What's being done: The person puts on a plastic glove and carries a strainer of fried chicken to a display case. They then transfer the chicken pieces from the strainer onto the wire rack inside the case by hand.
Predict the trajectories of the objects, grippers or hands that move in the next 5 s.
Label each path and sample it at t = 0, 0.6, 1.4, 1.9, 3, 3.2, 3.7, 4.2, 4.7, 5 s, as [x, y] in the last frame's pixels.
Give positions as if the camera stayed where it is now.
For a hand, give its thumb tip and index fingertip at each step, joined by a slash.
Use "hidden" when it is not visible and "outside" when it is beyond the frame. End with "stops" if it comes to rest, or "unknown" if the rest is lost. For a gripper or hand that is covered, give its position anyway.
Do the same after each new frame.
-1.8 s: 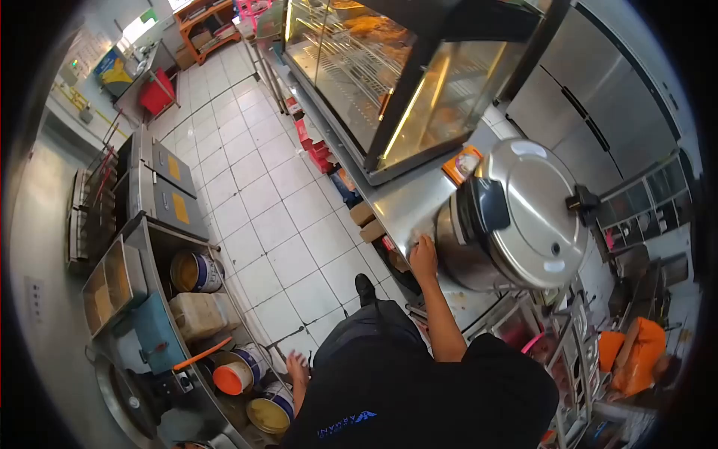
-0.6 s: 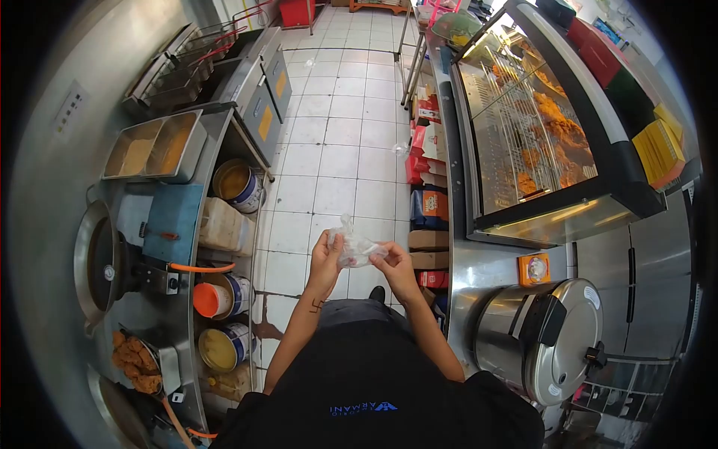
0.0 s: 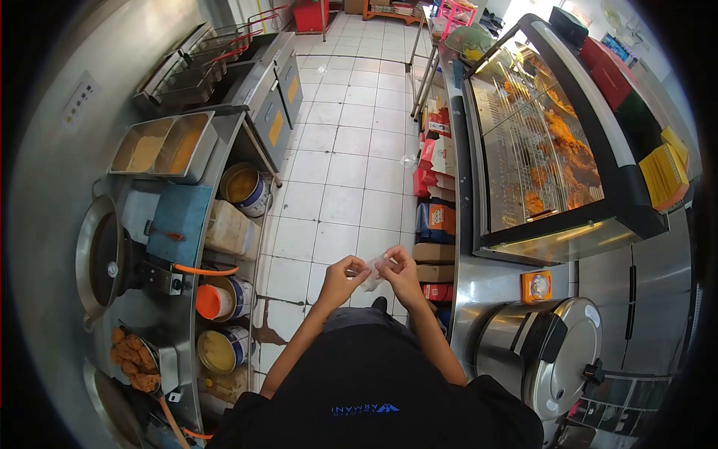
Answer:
sliding glass door with red handle: [533, 166] [533, 166] [533, 166] [533, 166] [533, 166] [546, 156] [523, 82] [527, 76] stops
left hand: [367, 272]/[364, 265] [357, 269]/[355, 264] [375, 294]/[375, 292] [367, 289]/[365, 287] [406, 204]/[404, 202] [401, 191]/[402, 194] [365, 148]/[367, 155] [378, 163]/[379, 170] [352, 249]/[357, 259] [246, 349]/[244, 355]
right hand: [379, 266]/[386, 262] [366, 271]/[363, 261] [385, 269]/[383, 256] [382, 267]/[369, 230] [524, 184]/[536, 193] [520, 170]/[527, 175] [507, 106]/[513, 109] [494, 107]/[495, 113] [299, 302]/[307, 306] [209, 329]/[219, 335]

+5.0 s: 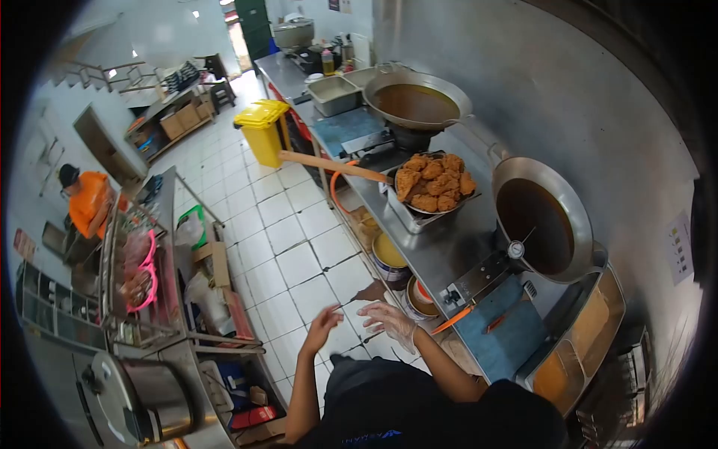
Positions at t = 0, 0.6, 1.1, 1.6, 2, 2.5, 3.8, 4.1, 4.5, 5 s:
wire strainer with wooden handle: [406, 182] [399, 177] [398, 163] [384, 149] [347, 181] [514, 110] [541, 171] [552, 168] [561, 179] [603, 183]
fried chicken piece: outside outside outside outside outside outside outside [251, 76] [306, 71] [273, 6]
fried chicken piece: hidden [455, 169] [452, 163] [453, 139] [433, 130] [472, 41] [368, 80] [379, 61] [407, 47] [525, 50]
fried chicken piece: hidden [406, 151] [410, 141] [399, 119] [356, 131] [489, 25] [547, 119] [574, 120] [586, 127] [653, 156]
left hand: [337, 316]/[338, 306] [358, 160]/[360, 167] [364, 142]/[360, 147] [334, 136]/[331, 141] [268, 206]/[270, 217] [634, 145]/[632, 166] [642, 154]/[640, 165] [653, 166]/[651, 174] [658, 189]/[656, 199] [661, 203]/[659, 214]
right hand: [373, 312]/[365, 310] [401, 237]/[398, 236] [408, 243]/[406, 243] [418, 260]/[417, 258] [412, 270]/[407, 268] [460, 182]/[451, 187] [280, 101]/[229, 102] [257, 61]/[236, 73] [308, 42]/[289, 68] outside

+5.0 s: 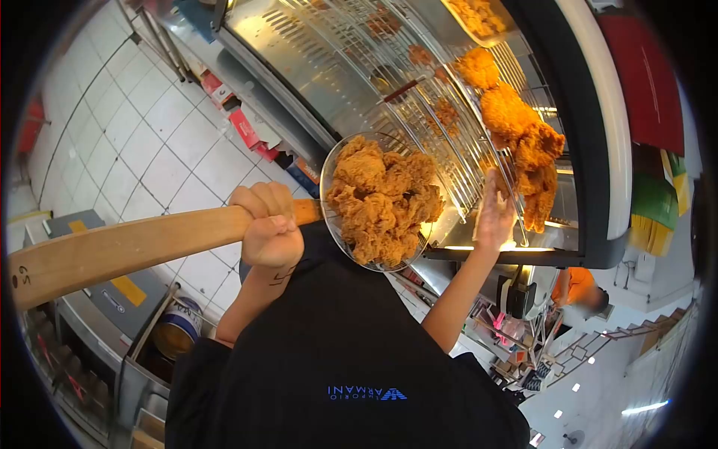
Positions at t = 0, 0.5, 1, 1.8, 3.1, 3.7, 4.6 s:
wire strainer with wooden handle: [330, 209] [329, 207] [347, 204] [360, 213] [347, 209] [311, 202] [327, 202]
fried chicken piece: [444, 117] [444, 117] [444, 117] [443, 134] [478, 152] stops
fried chicken piece: [429, 204] [432, 204] [454, 204] [470, 205] [435, 201] [491, 185] [491, 163]
fried chicken piece: hidden hidden hidden [456, 176] [442, 170] [387, 161] [418, 166]
fried chicken piece: [360, 166] [360, 165] [380, 161] [394, 172] [377, 166] [336, 166] [358, 165]
right hand: [515, 196]/[504, 175] [532, 159]/[527, 142] [514, 202]/[505, 177] [462, 145]/[463, 137] [435, 198]/[453, 191] [500, 197]/[499, 185] [491, 170]/[494, 160]

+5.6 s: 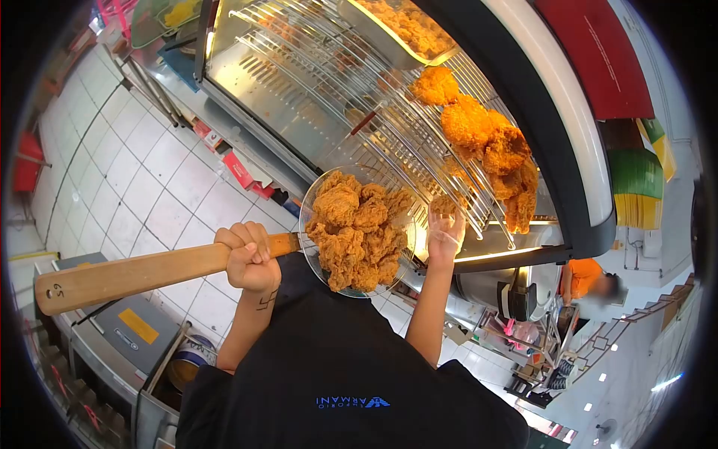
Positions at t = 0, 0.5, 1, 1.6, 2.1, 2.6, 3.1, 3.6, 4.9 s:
wire strainer with wooden handle: [311, 240] [314, 242] [316, 240] [322, 240] [322, 239] [301, 234] [290, 235] [303, 236] [321, 244]
fried chicken piece: [398, 202] [406, 205] [402, 201] [445, 200] [437, 199] [445, 208] [483, 188] [475, 181] hidden
fried chicken piece: hidden hidden hidden [387, 201] [388, 201] [363, 196] [341, 203] [362, 200] [421, 205]
fried chicken piece: [337, 202] [340, 205] [345, 203] [348, 203] [350, 204] [328, 199] [315, 203] [329, 203] [352, 203]
right hand: [461, 212]/[457, 200] [468, 207]/[469, 196] [399, 210]/[412, 189] [453, 206]/[460, 202] [435, 210]/[449, 191] [439, 215]/[454, 196] [477, 194]/[486, 180] [476, 185]/[487, 174] [421, 212]/[427, 193]

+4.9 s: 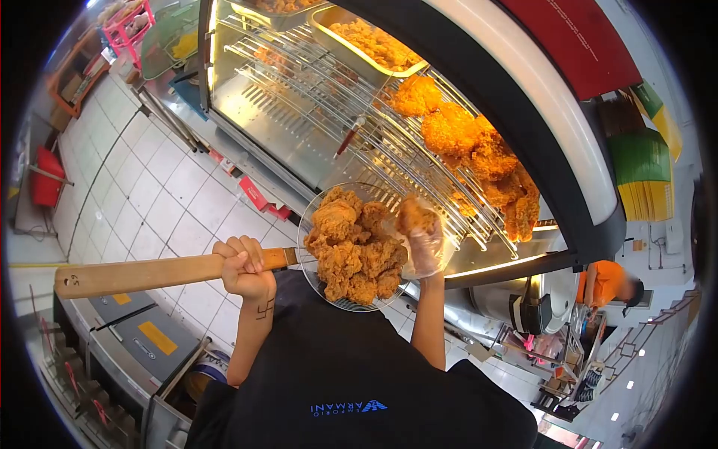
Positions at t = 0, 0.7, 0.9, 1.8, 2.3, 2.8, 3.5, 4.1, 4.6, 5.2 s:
wire strainer with wooden handle: [307, 255] [309, 256] [308, 254] [312, 253] [308, 256] [312, 257] [313, 253] [311, 251] [284, 251] [293, 253]
fried chicken piece: [414, 217] [441, 187] [439, 187] hidden hidden hidden hidden hidden hidden hidden
fried chicken piece: [377, 218] [375, 218] [375, 218] [378, 215] [409, 214] [426, 217] [421, 211] [455, 215] [462, 207] [466, 195]
fried chicken piece: [335, 217] [337, 219] [335, 219] [341, 217] [335, 218] [339, 219] [340, 217] [339, 216] [306, 224] [317, 224]
right hand: [412, 223]/[421, 204] [431, 170]/[455, 166] [433, 169]/[456, 165] [379, 219]/[374, 204] [416, 220]/[425, 208] [440, 226]/[417, 208] [426, 218]/[439, 210] [451, 223]/[451, 223] [463, 217]/[465, 208] [454, 203]/[472, 191]

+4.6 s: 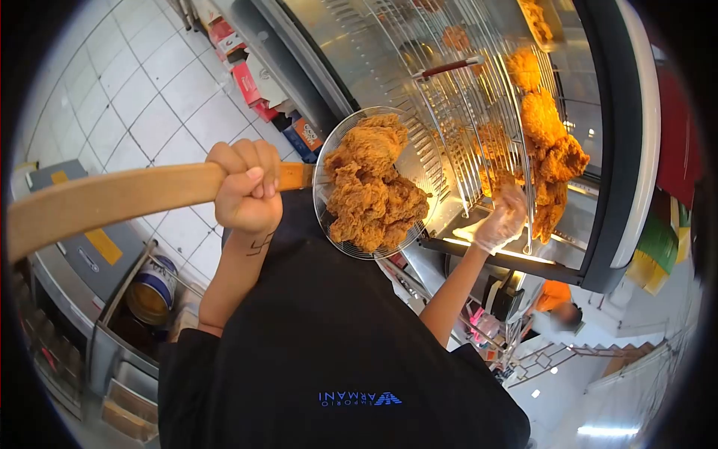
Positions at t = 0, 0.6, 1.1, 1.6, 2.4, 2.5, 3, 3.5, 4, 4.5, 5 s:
wire strainer with wooden handle: [322, 176] [337, 184] [345, 194] [363, 214] [360, 195] [361, 193] [352, 185] [356, 185] [352, 188] [372, 201] [372, 196]
fried chicken piece: [505, 186] [502, 172] [499, 151] hidden hidden hidden hidden hidden hidden hidden hidden
fried chicken piece: [369, 148] [386, 153] [395, 158] [384, 154] [471, 174] [477, 181] [500, 189] [489, 139] hidden hidden hidden
fried chicken piece: hidden hidden hidden hidden [433, 151] [431, 150] [423, 143] [429, 146] [428, 148] [394, 142] [430, 154]
left hand: [252, 174]/[239, 186] [255, 171]/[241, 186] [257, 175]/[243, 188] [297, 206]/[281, 217] [265, 176]/[250, 192] [264, 172]/[248, 188] [259, 170]/[244, 186] [265, 168]/[247, 184] [266, 174]/[248, 187] [290, 190]/[274, 202] [286, 184]/[270, 198]
right hand: [502, 197]/[507, 189] [490, 175]/[506, 171] [500, 148]/[511, 146] [402, 172]/[376, 158] [470, 191]/[478, 169] [467, 197]/[492, 176] [491, 200]/[504, 190] [491, 143]/[500, 124] [468, 149]/[471, 129] [393, 161]/[408, 132] [447, 165]/[444, 143]

